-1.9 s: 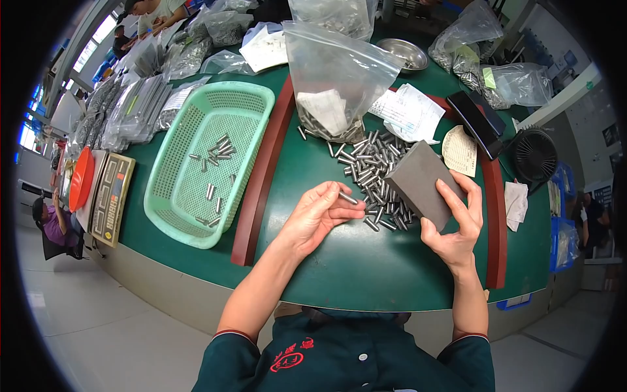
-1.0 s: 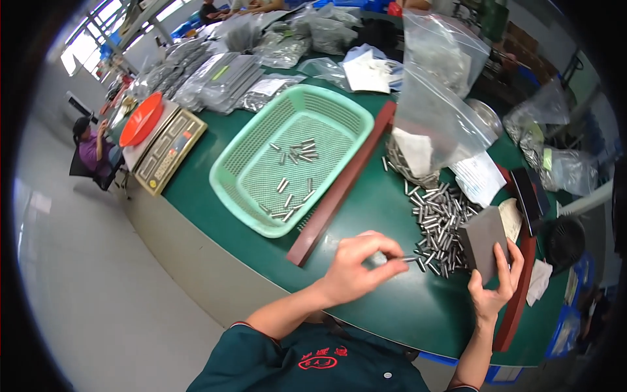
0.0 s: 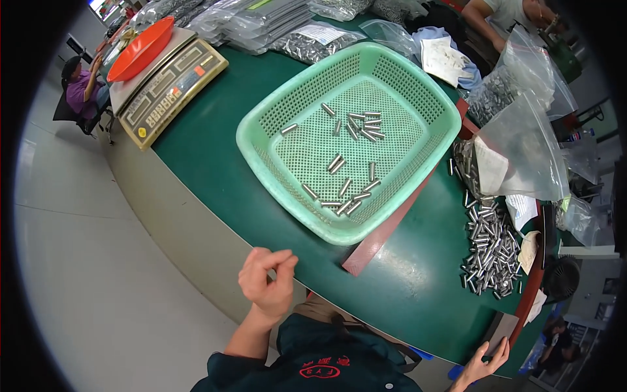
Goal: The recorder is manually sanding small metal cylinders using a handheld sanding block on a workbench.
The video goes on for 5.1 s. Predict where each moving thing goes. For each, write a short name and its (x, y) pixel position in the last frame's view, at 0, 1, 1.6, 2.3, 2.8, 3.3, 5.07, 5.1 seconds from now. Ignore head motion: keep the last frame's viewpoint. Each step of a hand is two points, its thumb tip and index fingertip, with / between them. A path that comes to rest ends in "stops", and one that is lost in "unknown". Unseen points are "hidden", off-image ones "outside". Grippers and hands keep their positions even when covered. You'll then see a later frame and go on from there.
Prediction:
gray sanding block: (500, 333) (501, 343) (491, 350) (485, 345) (488, 341) (491, 337) (526, 314) (532, 309)
left hand: (293, 256)/(286, 257) (313, 261)/(311, 258) (261, 237)/(262, 237) (258, 212)/(255, 220) (271, 216)/(267, 226) (268, 217)/(268, 223) (464, 267)/(471, 242) (464, 266)/(472, 242)
right hand: (488, 346)/(504, 338) (489, 353)/(507, 353) (474, 357)/(497, 360) (466, 364)/(498, 350) (470, 359)/(499, 345) (474, 355)/(502, 342) (504, 332)/(537, 325) (511, 327)/(544, 319)

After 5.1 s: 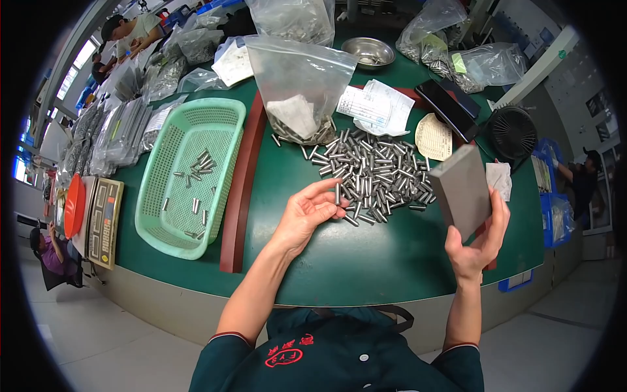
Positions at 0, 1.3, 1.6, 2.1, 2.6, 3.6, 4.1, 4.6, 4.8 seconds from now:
gray sanding block: (461, 191) (420, 159) (419, 159) (417, 159) (416, 159) (418, 159) (419, 160) (356, 200) (380, 165)
small metal cylinder: (338, 194) (333, 199) (331, 197) (331, 198) (327, 195) (325, 193) (319, 189) (329, 202) (334, 207)
left hand: (332, 207)/(335, 180) (330, 207)/(334, 185) (328, 205)/(333, 183) (327, 204)/(334, 185) (325, 201)/(329, 180) (323, 197)/(323, 174) (309, 191)/(314, 181) (321, 192)/(326, 184) (322, 210)/(330, 198)
right hand: (449, 227)/(489, 191) (417, 190)/(444, 153) (416, 190)/(442, 152) unknown

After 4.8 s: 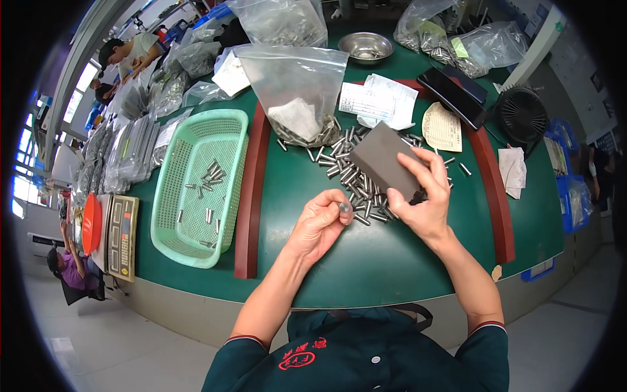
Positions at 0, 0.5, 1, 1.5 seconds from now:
gray sanding block: (388, 162) (364, 170) (364, 171) (373, 171)
left hand: (333, 211)/(340, 199) (327, 214)/(333, 201) (337, 180)/(335, 164) (337, 188)/(336, 179)
right hand: (387, 196)/(399, 157) (370, 203)/(377, 166) (371, 216)/(381, 164) (377, 207)/(386, 168)

